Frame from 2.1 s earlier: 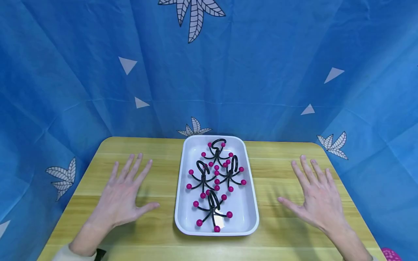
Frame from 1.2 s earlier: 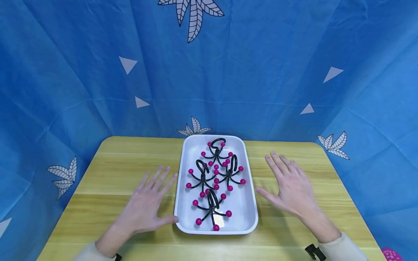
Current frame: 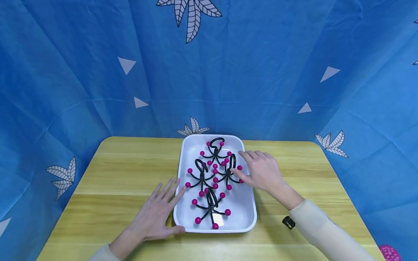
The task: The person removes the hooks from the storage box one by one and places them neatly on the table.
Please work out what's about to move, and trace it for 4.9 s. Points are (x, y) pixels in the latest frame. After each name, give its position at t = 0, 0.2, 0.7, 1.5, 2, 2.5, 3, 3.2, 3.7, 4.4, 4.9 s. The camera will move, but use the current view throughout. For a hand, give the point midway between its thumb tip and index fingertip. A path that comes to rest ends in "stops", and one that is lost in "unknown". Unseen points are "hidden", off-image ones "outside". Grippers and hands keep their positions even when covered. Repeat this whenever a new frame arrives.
black multi-arm hook with pink ball tips: (229, 173) (229, 173) (229, 173) (228, 172) (228, 171) (229, 168) (230, 166) (232, 163) (239, 157) (255, 151) (264, 151)
right hand: (237, 162) (235, 161) (234, 161) (235, 158) (233, 158) (232, 157) (234, 155) (236, 153) (243, 146) (260, 138) (269, 139)

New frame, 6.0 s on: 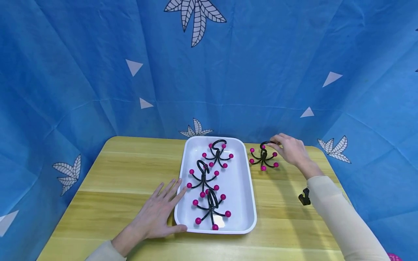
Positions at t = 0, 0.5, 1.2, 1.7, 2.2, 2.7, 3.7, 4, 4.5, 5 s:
right hand: (270, 144) (269, 144) (268, 143) (262, 140) (248, 139) (233, 140) (219, 141) (217, 143) stops

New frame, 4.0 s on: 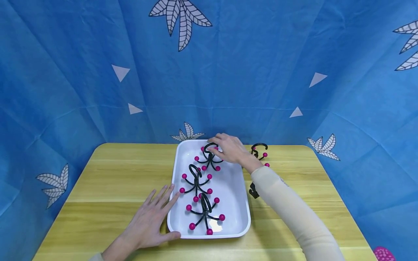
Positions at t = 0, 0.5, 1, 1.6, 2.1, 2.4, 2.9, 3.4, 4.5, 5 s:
black multi-arm hook with pink ball tips: (210, 157) (211, 157) (211, 158) (211, 160) (214, 161) (217, 159) (223, 159) (233, 161) (266, 169) (277, 169)
right hand: (209, 146) (209, 147) (211, 148) (212, 149) (216, 149) (220, 149) (227, 148) (238, 151) (275, 157) (284, 157)

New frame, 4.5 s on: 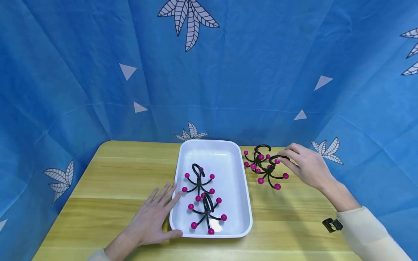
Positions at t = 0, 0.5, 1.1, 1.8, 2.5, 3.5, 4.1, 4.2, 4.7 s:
black multi-arm hook with pink ball tips: (270, 170) (281, 171) (289, 167) (289, 163) stops
right hand: (280, 158) (288, 159) (297, 155) (296, 152) (293, 149) (292, 147) (281, 145) (277, 146) (260, 149)

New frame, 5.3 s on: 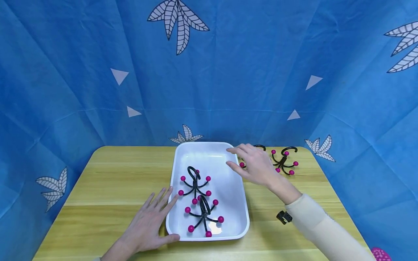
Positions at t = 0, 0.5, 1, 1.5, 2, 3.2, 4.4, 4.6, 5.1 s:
black multi-arm hook with pink ball tips: (195, 184) (195, 184) (195, 184) (195, 184) (194, 184) (195, 184) (198, 181) (199, 179) (205, 174)
right hand: (228, 157) (212, 163) (204, 165) (197, 169) (194, 171) (195, 171) (199, 171) (201, 169) (208, 165)

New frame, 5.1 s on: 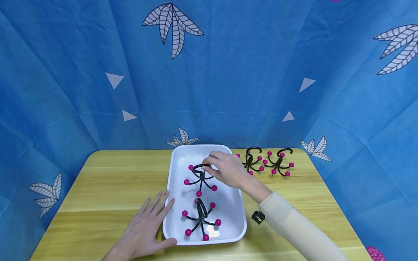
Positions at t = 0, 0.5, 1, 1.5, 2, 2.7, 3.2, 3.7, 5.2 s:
black multi-arm hook with pink ball tips: (202, 177) (209, 176) (223, 175) (239, 174) (253, 176) (261, 184) (259, 189) (257, 191) (256, 191)
right hand: (204, 167) (213, 165) (228, 165) (245, 164) (260, 166) (269, 174) (268, 179) (265, 180) (264, 175)

